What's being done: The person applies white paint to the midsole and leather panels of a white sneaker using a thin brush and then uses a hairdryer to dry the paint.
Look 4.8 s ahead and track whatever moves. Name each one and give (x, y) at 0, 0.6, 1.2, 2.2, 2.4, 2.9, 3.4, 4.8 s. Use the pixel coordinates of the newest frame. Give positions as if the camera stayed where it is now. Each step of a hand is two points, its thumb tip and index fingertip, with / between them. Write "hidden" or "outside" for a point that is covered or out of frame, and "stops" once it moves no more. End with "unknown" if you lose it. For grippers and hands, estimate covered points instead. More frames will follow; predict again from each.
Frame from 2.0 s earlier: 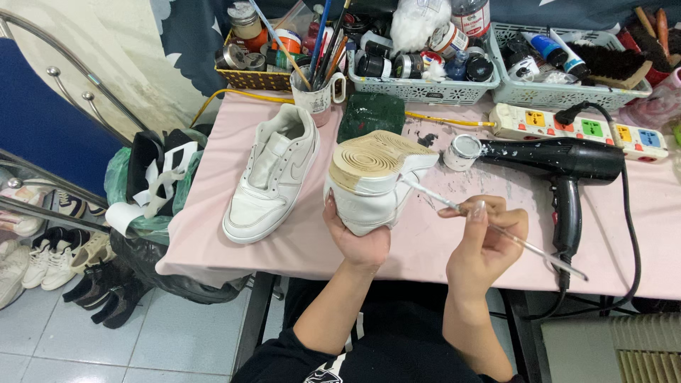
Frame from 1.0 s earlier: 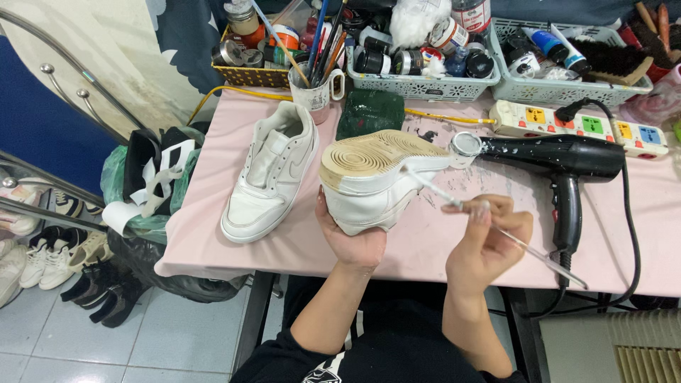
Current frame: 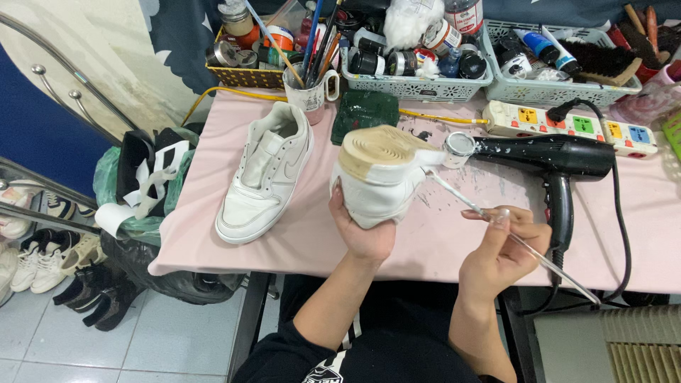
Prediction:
thin long paintbrush: (512, 235) (538, 253) (523, 236) (522, 252) (538, 240) (534, 246) (537, 242) (493, 226)
left hand: (336, 192)/(356, 162) (385, 188)/(390, 173) (374, 184)/(383, 168) (383, 176)/(392, 163) (383, 180)/(392, 166) (383, 183)/(392, 170) (386, 187)/(397, 175) (337, 167)/(359, 145)
right hand: (505, 213)/(507, 228) (520, 220)/(527, 236) (510, 211)/(516, 222) (512, 224)/(519, 235) (524, 220)/(532, 226) (513, 215)/(523, 226) (519, 213)/(529, 223) (476, 206)/(488, 210)

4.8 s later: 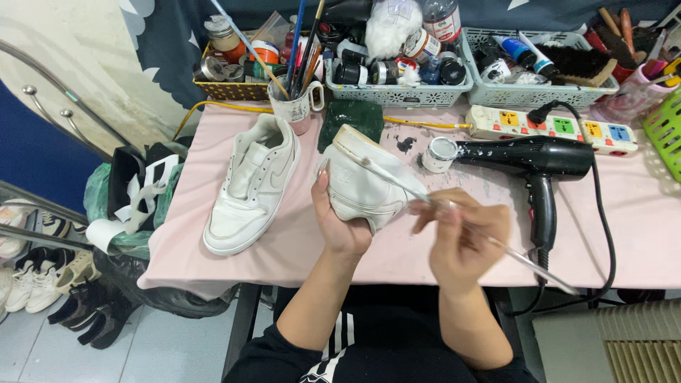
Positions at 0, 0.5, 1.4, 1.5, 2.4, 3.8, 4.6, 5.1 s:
white sneaker with tan sole: (367, 178) (356, 185) (363, 183) (366, 184) (351, 172) (369, 153) stops
thin long paintbrush: (468, 226) (486, 228) (480, 239) (475, 240) (535, 194) (501, 242) (470, 287) (496, 278)
left hand: (320, 174)/(341, 151) (291, 180)/(312, 153) (294, 189)/(317, 159) (297, 189)/(322, 160) (305, 173)/(331, 149) (371, 199)/(380, 173) (372, 189)/(384, 170) (374, 188)/(384, 169)
right hand: (451, 207)/(463, 210) (473, 207)/(480, 217) (454, 210)/(464, 220) (446, 212)/(459, 220) (518, 175)/(524, 179) (465, 218)/(476, 221) (435, 253)/(455, 262) (445, 251)/(461, 251)

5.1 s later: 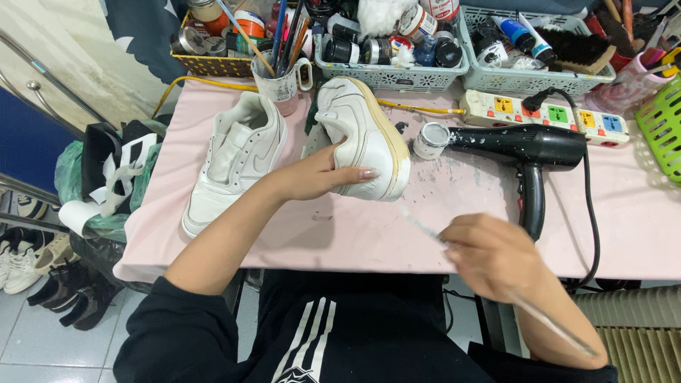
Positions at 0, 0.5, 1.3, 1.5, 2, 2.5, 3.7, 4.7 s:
thin long paintbrush: (495, 278) (459, 278) (461, 269) (505, 271) (485, 274) (487, 255) (502, 273) (495, 272)
left hand: (368, 177)/(379, 156) (372, 176)/(382, 157) (374, 176)/(384, 156) (373, 177)/(382, 156) (376, 177)/(382, 145) (379, 190)/(379, 135) (374, 183)/(385, 157) (373, 177)/(382, 163)
right hand: (441, 246)/(459, 248) (425, 255)/(445, 253) (425, 248)/(442, 244) (443, 237)/(461, 236) (434, 246)/(451, 246) (442, 223)/(467, 225) (451, 238)/(467, 238) (441, 246)/(458, 236)

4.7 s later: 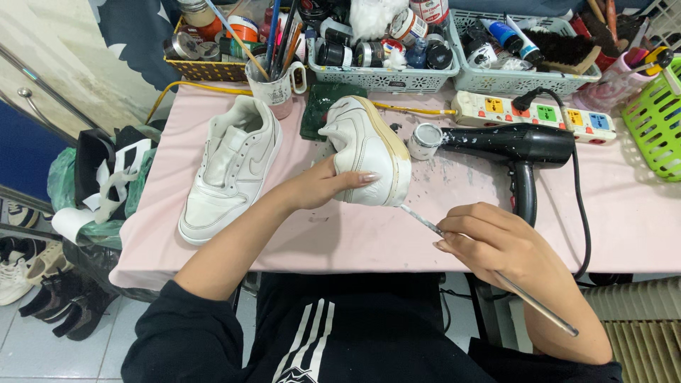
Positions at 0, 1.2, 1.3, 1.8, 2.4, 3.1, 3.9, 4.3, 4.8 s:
thin long paintbrush: (488, 268) (520, 268) (496, 279) (503, 250) (528, 265) (497, 247) (520, 237) (498, 229) (472, 293)
left hand: (368, 179)/(377, 165) (369, 188)/(376, 157) (372, 185)/(381, 158) (373, 194)/(375, 153) (377, 197)/(378, 154) (379, 213)/(379, 167) (371, 227)/(376, 210) (369, 223)/(374, 196) (367, 203)/(371, 174)
right hand: (435, 244)/(452, 234) (457, 240)/(469, 237) (442, 258)/(458, 254) (450, 229)/(462, 219) (458, 234)/(471, 231) (449, 223)/(463, 216) (463, 224)/(474, 215) (452, 210)/(471, 202) (442, 270)/(459, 267)

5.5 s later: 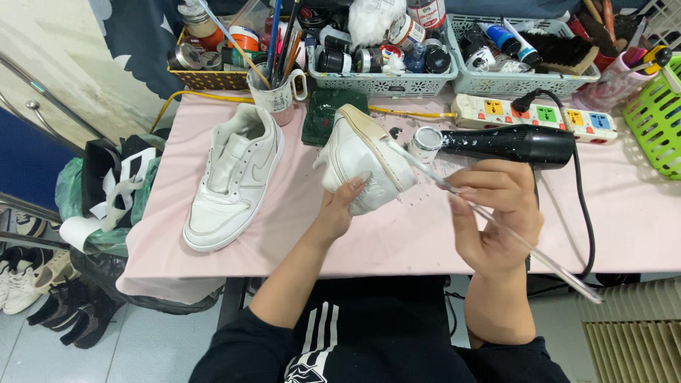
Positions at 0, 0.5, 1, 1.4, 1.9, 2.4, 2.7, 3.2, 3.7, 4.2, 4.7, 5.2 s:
white sneaker with tan sole: (363, 160) (356, 158) (348, 170) (344, 173) (347, 180) (332, 177) (328, 170) (368, 164) (357, 172) (348, 172) stops
thin long paintbrush: (491, 219) (497, 257) (460, 239) (460, 239) (467, 222) (531, 206) (480, 157) (479, 129) (481, 200) (434, 227) (446, 227) (435, 267)
left hand: (355, 183)/(365, 168) (354, 189)/(354, 176) (326, 194)/(339, 165) (291, 193)/(312, 162) (280, 191)/(303, 159) (251, 185)/(275, 153) (294, 188)/(319, 161) (362, 213)/(363, 188) (349, 219)/(351, 206) (338, 205)/(343, 194) (340, 203)/(346, 194) (349, 197)/(352, 191)
right hand: (453, 187)/(469, 192) (469, 226)/(481, 229) (437, 219)/(451, 220) (441, 229)/(460, 226) (456, 212)/(469, 215) (528, 198)/(535, 203) (479, 153)/(483, 160) (457, 124)/(465, 130) (462, 193)/(471, 199) (416, 214)/(422, 217) (426, 215)/(433, 216) (408, 256)/(415, 256)

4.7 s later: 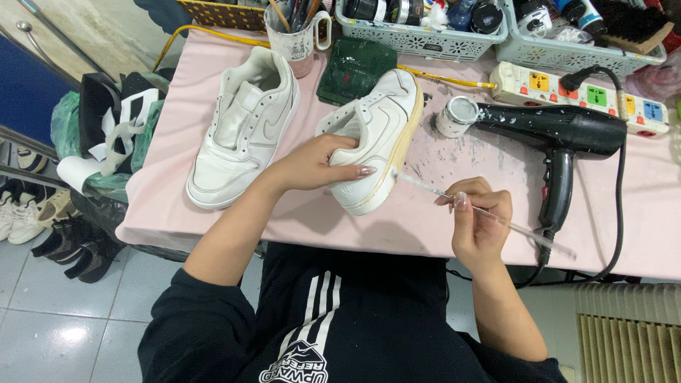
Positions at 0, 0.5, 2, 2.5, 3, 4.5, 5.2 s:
thin long paintbrush: (483, 214) (466, 257) (492, 187) (499, 221) (545, 102) (517, 205) (509, 179)
left hand: (366, 174)/(372, 163) (378, 168)/(380, 161) (368, 178)/(372, 167) (368, 180)/(372, 167) (373, 164)/(376, 153) (377, 168)/(385, 153) (378, 174)/(383, 159)
right hand: (461, 197)/(470, 200) (436, 241)/(445, 243) (465, 176)/(473, 176) (464, 205)/(474, 207) (523, 93)/(531, 103) (481, 185)/(490, 199) (475, 172)/(485, 189)

